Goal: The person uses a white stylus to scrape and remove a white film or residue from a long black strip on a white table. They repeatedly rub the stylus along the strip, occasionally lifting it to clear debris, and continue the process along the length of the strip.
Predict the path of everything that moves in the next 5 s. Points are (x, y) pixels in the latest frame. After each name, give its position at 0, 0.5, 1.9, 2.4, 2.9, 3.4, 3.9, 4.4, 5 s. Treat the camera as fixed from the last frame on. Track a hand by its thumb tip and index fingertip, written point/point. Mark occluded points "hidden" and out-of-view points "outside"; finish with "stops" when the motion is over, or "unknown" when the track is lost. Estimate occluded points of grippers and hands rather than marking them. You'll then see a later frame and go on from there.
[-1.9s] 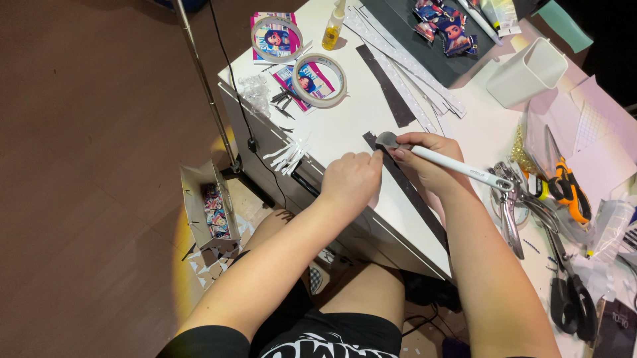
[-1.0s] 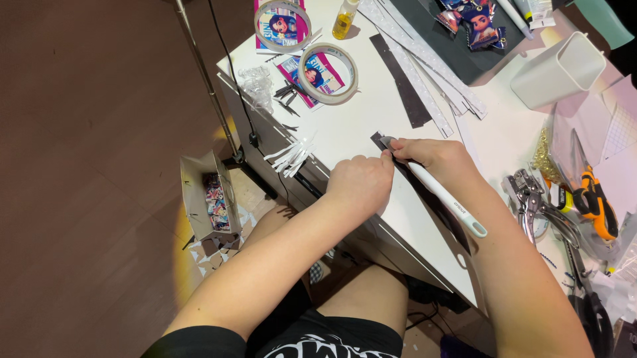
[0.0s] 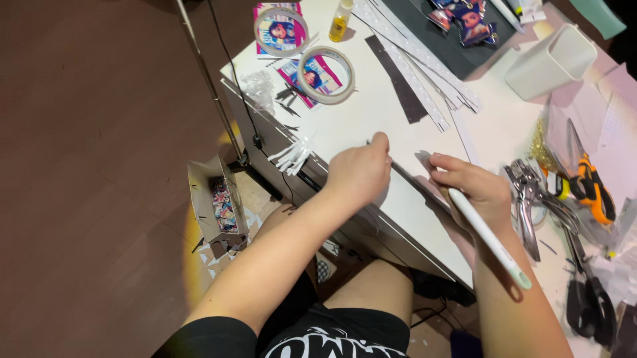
white stylus-like scraper tool: (475, 221) (461, 297) (427, 221) (421, 220) (521, 166) (444, 135) outside (618, 207) (558, 188)
long black strip: (416, 185) (416, 185) (416, 185) (416, 185) (416, 185) (416, 185) (416, 185) (421, 190) (406, 159)
crumpled scrap of white film: hidden (405, 206) (401, 235) (412, 233) (477, 188) (459, 167) (602, 245) hidden hidden
left hand: (387, 162)/(381, 156) (418, 209)/(412, 211) (385, 212)/(403, 237) (402, 220)/(429, 217) (406, 211)/(407, 203) (397, 190)/(406, 209) (515, 232)/(493, 230) (560, 283)/(565, 269) (421, 193)/(419, 166)
right hand: (430, 181)/(432, 174) (429, 246)/(423, 242) (399, 244)/(413, 234) (410, 237)/(411, 240) (477, 191)/(482, 185) (453, 176)/(459, 174) (610, 249)/(627, 251) outside (514, 140)/(506, 132)

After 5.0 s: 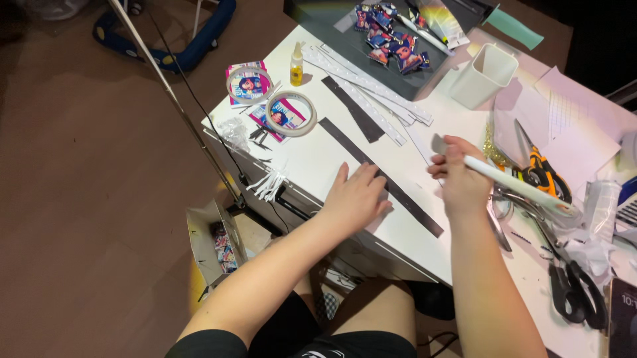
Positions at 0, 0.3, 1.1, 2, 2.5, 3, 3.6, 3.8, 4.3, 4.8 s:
white stylus-like scraper tool: (503, 179) (456, 175) (397, 151) (437, 255) (435, 291) (505, 267) (477, 310) (468, 318) (465, 320) (463, 319)
long black strip: (381, 177) (375, 150) (373, 150) (378, 139) stops
long strip covered in white film: (366, 104) (366, 104) (366, 104) (388, 162) (378, 183) (367, 184) (372, 190) (371, 187) stops
left hand: (389, 203)/(384, 179) (386, 170)/(375, 151) (373, 164)/(369, 146) (370, 147)/(366, 134) (386, 221)/(389, 195) (385, 228)/(386, 205) (397, 251)/(405, 240) (396, 252)/(406, 240) (406, 255)/(406, 243) (407, 254)/(405, 245)
right hand: (455, 143)/(450, 138) (426, 137)/(421, 130) (406, 146)/(410, 141) (431, 225)/(444, 232) (416, 265)/(438, 267) (449, 233)/(449, 231) (425, 271)/(424, 266) (425, 275)/(423, 273) stops

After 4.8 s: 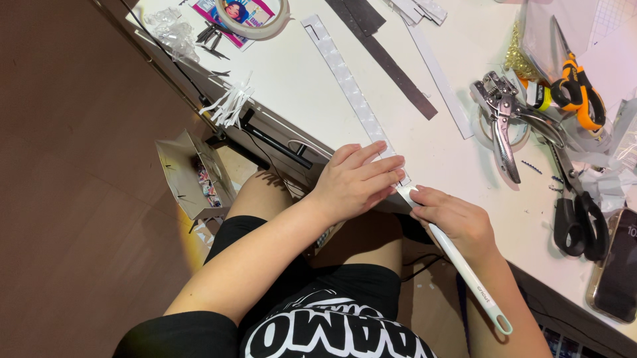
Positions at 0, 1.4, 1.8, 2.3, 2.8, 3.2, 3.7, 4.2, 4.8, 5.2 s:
white stylus-like scraper tool: (455, 259) (446, 264) (446, 256) (453, 260) (441, 263) (431, 261) (499, 158) (467, 250) (458, 242) (449, 256)
left hand: (398, 188)/(396, 178) (397, 186)/(397, 179) (397, 186)/(396, 179) (396, 187)/(400, 175) (398, 186)/(399, 176) (398, 186)/(397, 179) (399, 173)/(398, 171) stops
right hand: (415, 210)/(413, 212) (414, 214)/(410, 214) (408, 204)/(405, 202) (413, 213)/(410, 213) (411, 211)/(408, 211) (405, 202)/(404, 206) (417, 178)/(418, 168) (413, 211)/(412, 207) (419, 205)/(413, 192) (412, 208)/(408, 206)

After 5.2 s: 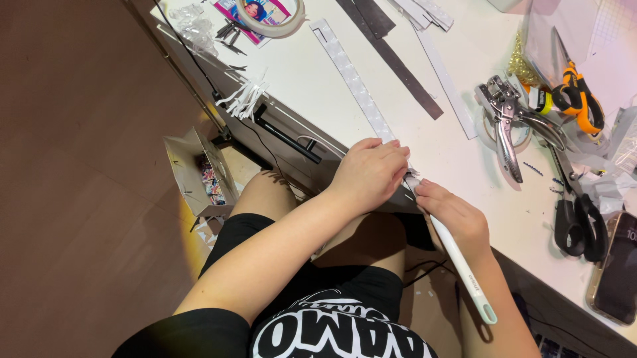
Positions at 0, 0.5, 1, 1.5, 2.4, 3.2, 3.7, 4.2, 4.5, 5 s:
white stylus-like scraper tool: (453, 250) (458, 239) (459, 249) (469, 241) (493, 128) (457, 238) (464, 223) (447, 228) (474, 193) (489, 206)
left hand: (406, 170)/(403, 167) (404, 169)/(403, 166) (406, 170)/(408, 162) (409, 182)/(406, 168) (402, 182)/(408, 134) (394, 170)/(402, 153) (402, 179)/(400, 146) (401, 178)/(401, 149) (397, 171)/(399, 150) (403, 154)/(398, 149)
right hand: (417, 203)/(414, 201) (420, 198)/(415, 193) (425, 210)/(423, 204) (435, 203)/(427, 202) (421, 163)/(422, 156) (417, 205)/(414, 196) (421, 190)/(418, 186) (411, 185)/(410, 184) (418, 172)/(415, 166) (426, 182)/(426, 174)

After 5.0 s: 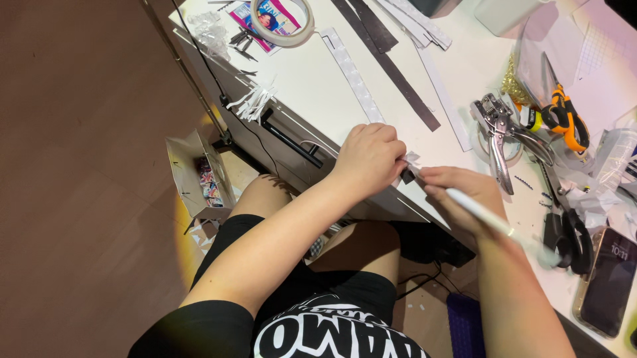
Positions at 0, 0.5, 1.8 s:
white stylus-like scraper tool: (482, 214) (445, 240) (437, 238)
left hand: (401, 163)/(397, 158) (403, 156)/(398, 151) (358, 46)/(361, 36)
right hand: (423, 189)/(424, 182) (407, 195)/(410, 194) (408, 198)/(410, 195)

